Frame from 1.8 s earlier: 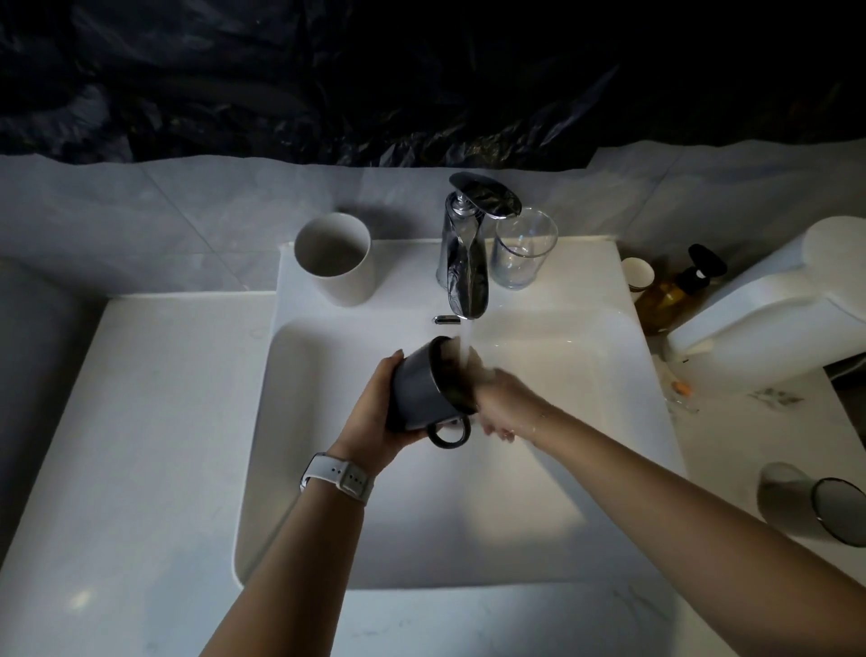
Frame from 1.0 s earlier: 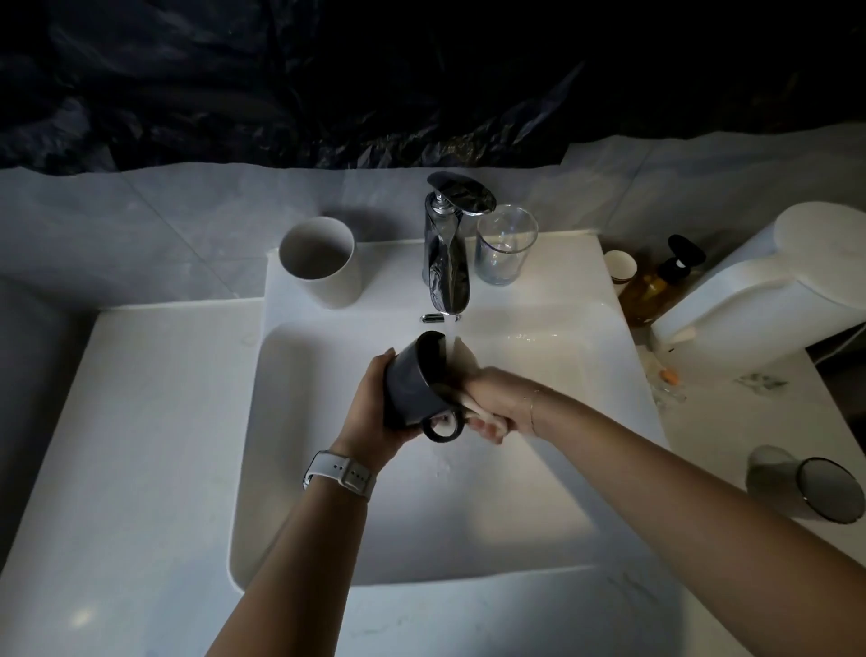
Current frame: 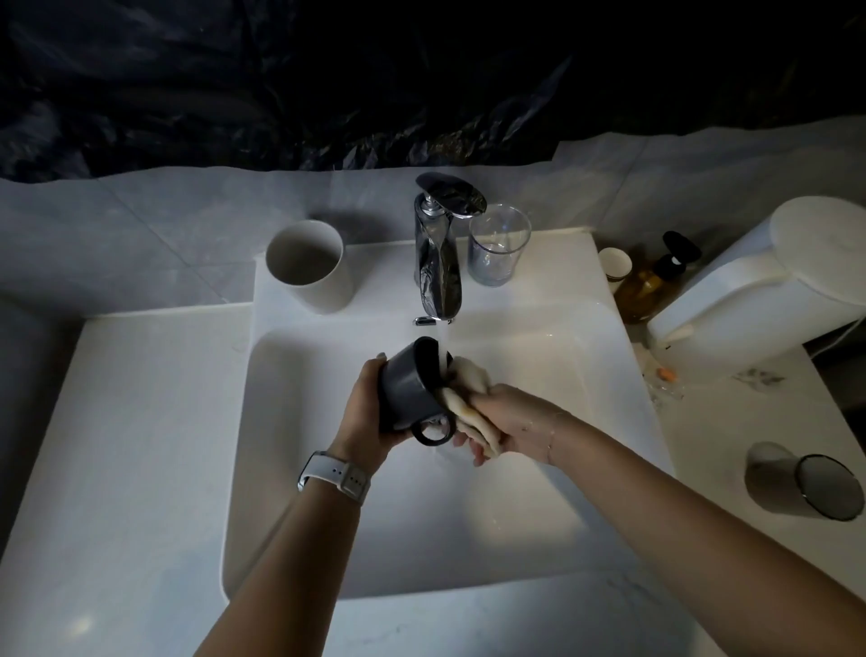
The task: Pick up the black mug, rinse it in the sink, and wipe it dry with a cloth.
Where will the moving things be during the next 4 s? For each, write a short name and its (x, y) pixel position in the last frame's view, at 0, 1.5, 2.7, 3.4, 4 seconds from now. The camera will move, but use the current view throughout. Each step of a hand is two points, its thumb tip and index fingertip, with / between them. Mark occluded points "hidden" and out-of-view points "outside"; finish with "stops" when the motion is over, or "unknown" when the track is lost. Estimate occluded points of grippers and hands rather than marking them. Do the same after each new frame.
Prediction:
black mug: (413, 387) (456, 386) (457, 388) (428, 372) (429, 358)
cream cloth: (468, 400) (508, 387) (523, 376) (454, 359) (462, 372)
left hand: (388, 357)/(414, 370) (422, 412)/(433, 412) (413, 378)/(398, 418) (417, 372)/(411, 416) (427, 372)/(424, 409)
right hand: (453, 401)/(454, 427) (485, 365)/(463, 359) (533, 338)/(497, 357) (443, 369)/(458, 374) (452, 355)/(433, 354)

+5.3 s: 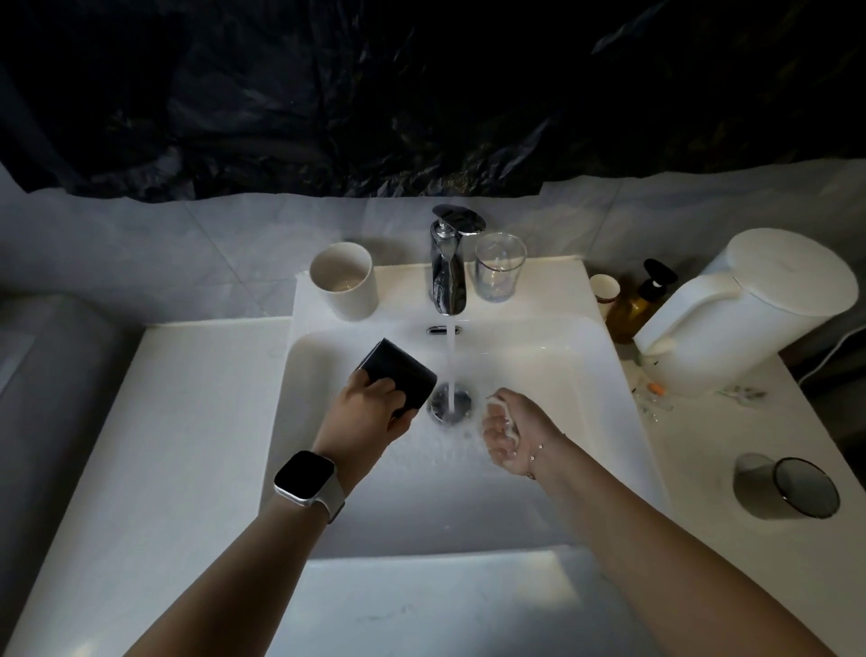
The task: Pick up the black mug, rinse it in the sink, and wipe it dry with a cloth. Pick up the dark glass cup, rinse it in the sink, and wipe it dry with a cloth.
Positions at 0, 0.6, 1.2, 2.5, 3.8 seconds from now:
black mug: (398, 375) (498, 405) (573, 276) (569, 265) (569, 265)
cream cloth: (503, 419) (550, 425) (596, 292) (588, 486) outside
left hand: (412, 409)/(387, 426) (464, 397)/(459, 428) (469, 362)/(480, 360) (481, 466)/(493, 455) (848, 515)/(787, 466)
right hand: (490, 406)/(510, 416) (512, 442)/(512, 395) (577, 290)/(588, 287) (581, 434)/(576, 459) outside

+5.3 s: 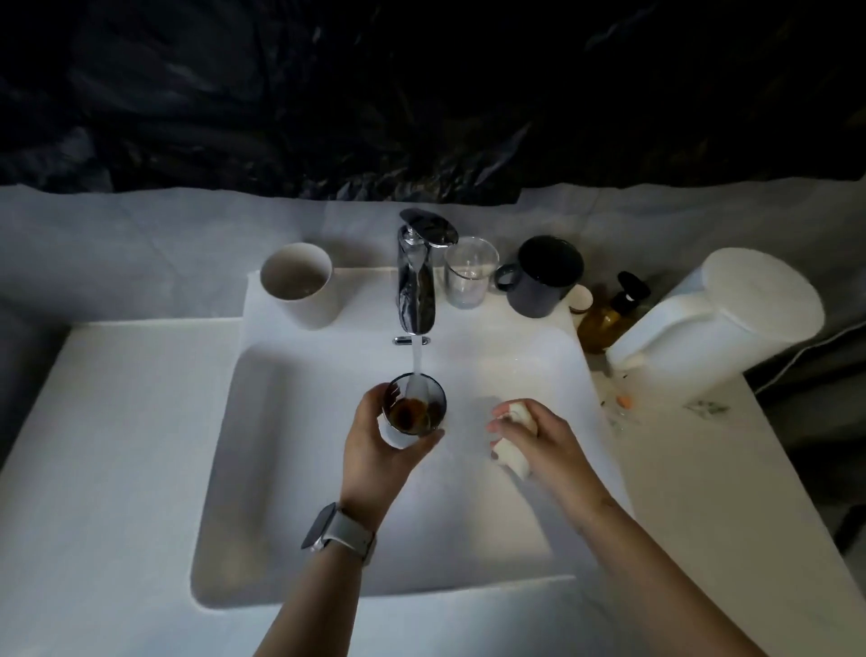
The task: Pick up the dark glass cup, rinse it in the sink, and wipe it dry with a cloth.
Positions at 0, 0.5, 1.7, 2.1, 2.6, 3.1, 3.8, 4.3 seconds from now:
dark glass cup: (413, 409) (415, 377) (419, 391) (415, 403) (402, 406) (345, 407) (367, 411) (359, 410)
cream cloth: (514, 439) (455, 383) (530, 446) (527, 459) (483, 399) (393, 355) (425, 380) (401, 377)
left hand: (442, 436)/(401, 391) (444, 408)/(410, 363) (386, 363)/(400, 375) (387, 363)/(377, 364) (368, 380)/(383, 394) (310, 391)/(329, 395) (340, 388)/(359, 399) (329, 391)/(351, 401)
right hand: (492, 423)/(492, 421) (439, 372)/(445, 390) (505, 418)/(500, 426) (523, 426)/(524, 428) (473, 388)/(486, 394) (396, 358)/(404, 361) (428, 362)/(432, 357) (421, 341)/(410, 361)

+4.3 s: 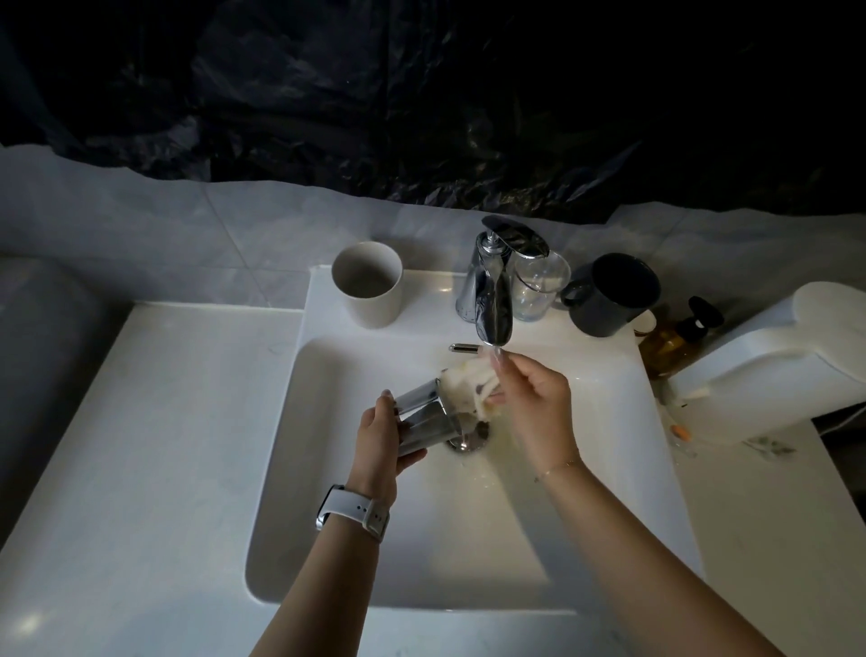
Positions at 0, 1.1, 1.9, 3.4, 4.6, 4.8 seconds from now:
dark glass cup: (425, 416) (442, 400) (475, 421) (461, 402) (468, 408) (459, 396)
cream cloth: (471, 387) (457, 419) (476, 402) (468, 401) (477, 394) (469, 397)
left hand: (387, 392)/(406, 404) (408, 386)/(435, 397) (456, 371)/(457, 387) (435, 366)/(452, 387) (447, 370)/(459, 377) (439, 367)/(474, 382)
right hand: (495, 352)/(481, 371) (464, 410)/(467, 418) (461, 381)/(451, 391) (447, 402)/(439, 398) (456, 381)/(451, 384) (447, 393)/(446, 393)

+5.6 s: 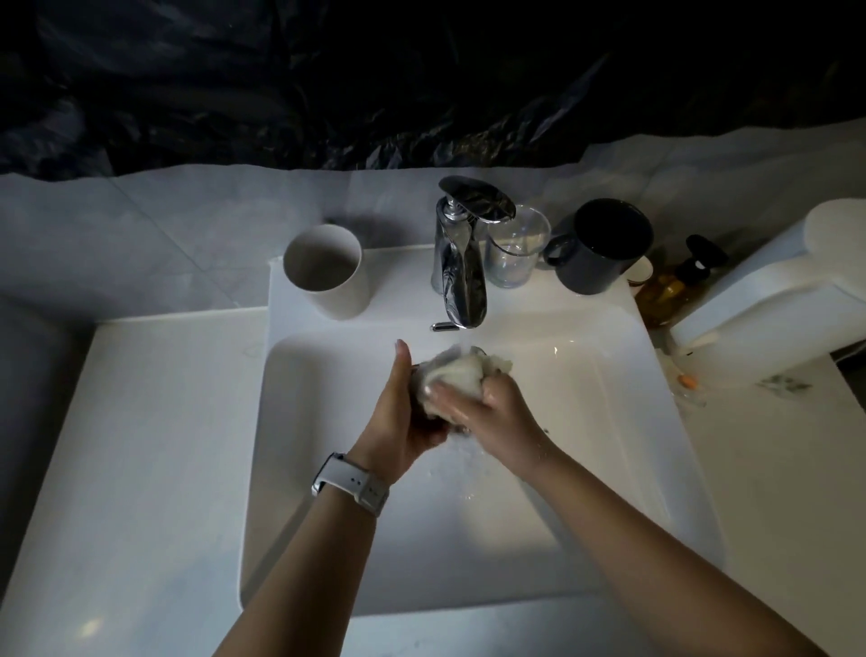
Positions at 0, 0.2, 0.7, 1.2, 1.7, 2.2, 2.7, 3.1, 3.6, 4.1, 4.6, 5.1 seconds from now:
dark glass cup: (436, 385) (456, 392) (453, 392) (448, 391) (447, 384) (444, 392) (453, 408) (468, 383) (447, 378) (466, 382) (459, 376) (456, 369)
cream cloth: (460, 375) (467, 390) (536, 366) (481, 379) (476, 368) (478, 385) (490, 390) (520, 374) (463, 379) (509, 381) (577, 425) (558, 394)
left hand: (415, 346)/(466, 366) (430, 360)/(438, 368) (417, 373)/(450, 386) (415, 366)/(453, 381) (416, 349)/(446, 375) (422, 361)/(452, 385) (474, 391)/(462, 380) (453, 347)/(493, 366) (455, 355)/(479, 363) (444, 343)/(498, 360) (431, 342)/(487, 356) (488, 399)/(446, 348)
right hand: (433, 386)/(435, 387) (442, 378)/(432, 382) (538, 341)/(521, 345) (472, 384)/(474, 381) (457, 357)/(456, 385) (474, 392)/(482, 415) (468, 383)/(471, 402) (475, 391)/(477, 374) (455, 392)/(450, 364) (505, 355)/(491, 350) (585, 402)/(563, 394) (561, 360)/(542, 353)

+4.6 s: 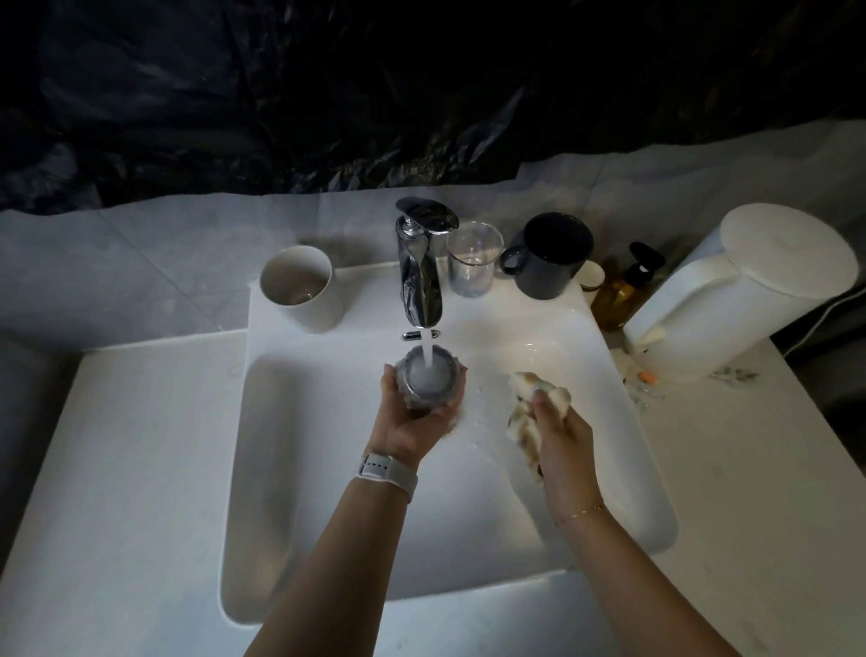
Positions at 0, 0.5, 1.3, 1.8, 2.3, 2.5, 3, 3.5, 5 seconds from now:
dark glass cup: (428, 378) (424, 372) (422, 383) (415, 384) (413, 390) (425, 363) (417, 384) (362, 415) (358, 326)
cream cloth: (533, 413) (512, 385) (455, 377) (452, 376) (457, 408) (496, 431) (501, 413) (425, 398) (471, 316)
left hand: (400, 348)/(453, 358) (454, 397)/(415, 353) (449, 363)/(468, 361) (395, 352)/(449, 361) (425, 359)/(448, 381) (459, 364)/(424, 350) (457, 407)/(408, 365) (378, 435)/(354, 380) (397, 338)/(351, 311)
right hand: (537, 391)/(520, 387) (512, 353)/(497, 349) (452, 362)/(440, 351) (448, 355)/(436, 364) (461, 380)/(442, 392) (488, 411)/(483, 418) (473, 384)/(477, 387) (399, 339)/(418, 373) (449, 309)/(463, 227)

